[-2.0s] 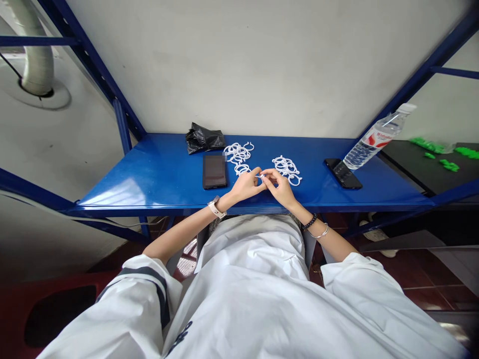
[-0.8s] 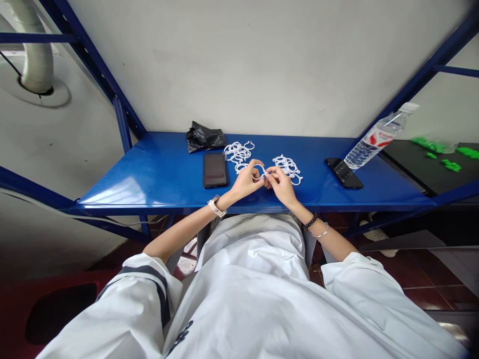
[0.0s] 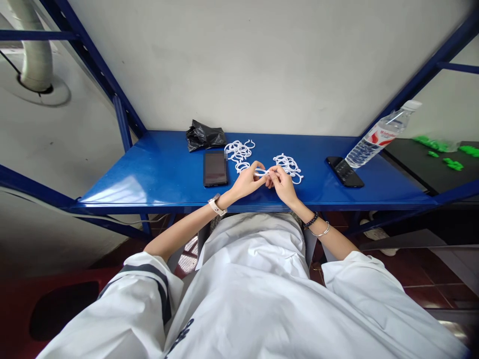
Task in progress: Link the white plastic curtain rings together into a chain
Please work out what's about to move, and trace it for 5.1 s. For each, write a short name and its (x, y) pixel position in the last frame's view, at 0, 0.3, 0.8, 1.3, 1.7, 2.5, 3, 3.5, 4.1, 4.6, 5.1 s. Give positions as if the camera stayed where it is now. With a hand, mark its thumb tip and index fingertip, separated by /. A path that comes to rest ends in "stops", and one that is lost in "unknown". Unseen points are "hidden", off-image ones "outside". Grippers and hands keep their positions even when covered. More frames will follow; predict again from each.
white plastic curtain ring: (260, 173) (262, 173) (258, 176) (256, 178) (256, 179) (255, 180) (255, 180) (255, 179) (259, 179) (256, 174) (256, 172)
left hand: (268, 176)/(264, 172) (269, 175)/(265, 174) (266, 173)/(259, 183) (259, 166)/(255, 182) (256, 168)/(252, 180) (256, 171)/(251, 178) (257, 172)/(254, 183) (257, 171)/(255, 184) (259, 168)/(258, 185) (263, 170)/(256, 180) (268, 171)/(259, 177)
right hand: (269, 171)/(268, 175) (270, 169)/(269, 174) (266, 173)/(265, 179) (266, 173)/(265, 182) (261, 180)/(262, 179) (259, 181)/(260, 183) (260, 181)/(263, 187) (260, 180)/(261, 183) (261, 179)/(259, 176) stops

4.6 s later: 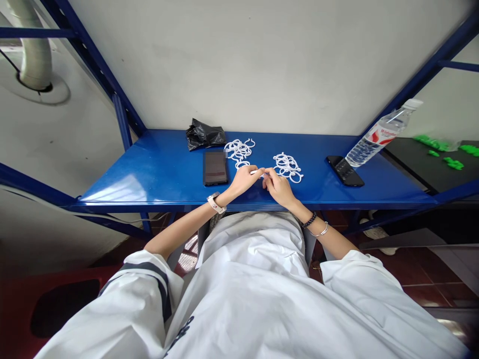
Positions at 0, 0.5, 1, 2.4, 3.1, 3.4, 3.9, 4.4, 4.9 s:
left hand: (263, 168)/(256, 179) (269, 170)/(259, 176) (270, 170)/(261, 175) (268, 165)/(263, 176) (266, 164)/(263, 171) stops
right hand: (264, 175)/(260, 175) (263, 176)/(262, 175) (261, 176)/(263, 175) (260, 177)/(261, 183) stops

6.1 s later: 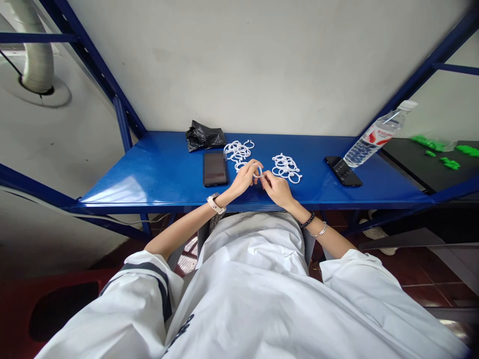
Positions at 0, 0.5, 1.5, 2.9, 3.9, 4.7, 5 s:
left hand: (259, 162)/(262, 170) (258, 163)/(262, 168) (258, 170)/(265, 168) (258, 160)/(262, 172) (260, 162)/(261, 175) (260, 159)/(254, 178) (260, 159)/(253, 178)

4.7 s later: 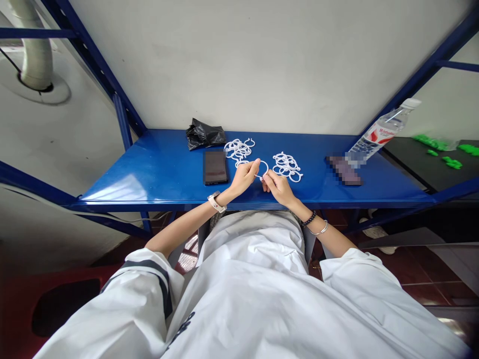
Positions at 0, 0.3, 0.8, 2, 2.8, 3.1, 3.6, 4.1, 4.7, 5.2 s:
left hand: (261, 158)/(254, 177) (261, 157)/(254, 177) (261, 159)/(255, 178) (266, 165)/(261, 175) (267, 167)/(261, 175) (267, 166)/(260, 174) (266, 166)/(260, 173) (266, 165)/(259, 173) (269, 167)/(263, 170) (270, 170)/(258, 181)
right hand: (264, 176)/(264, 184) (258, 181)/(263, 185) (260, 180)/(263, 187) (262, 181)/(265, 187) (262, 181)/(263, 187) (262, 181)/(262, 187) (262, 180)/(261, 185) (262, 180)/(261, 185) (264, 175)/(264, 180) (270, 169)/(267, 170)

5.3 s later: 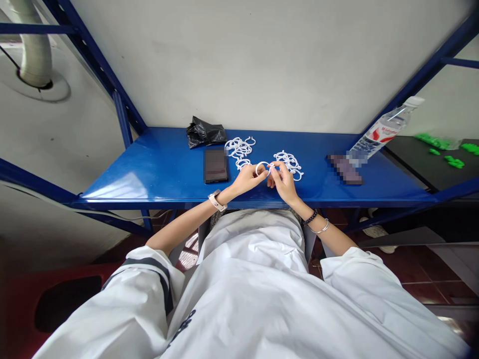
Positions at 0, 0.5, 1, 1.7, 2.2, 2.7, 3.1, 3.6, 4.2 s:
right hand: (271, 167)/(268, 168) (271, 168)/(268, 166) (270, 168)/(262, 164) (270, 169)/(262, 162) (269, 171)/(259, 163) (269, 172)/(259, 163) (268, 171)/(261, 162) (271, 170)/(266, 163) (268, 170)/(264, 168)

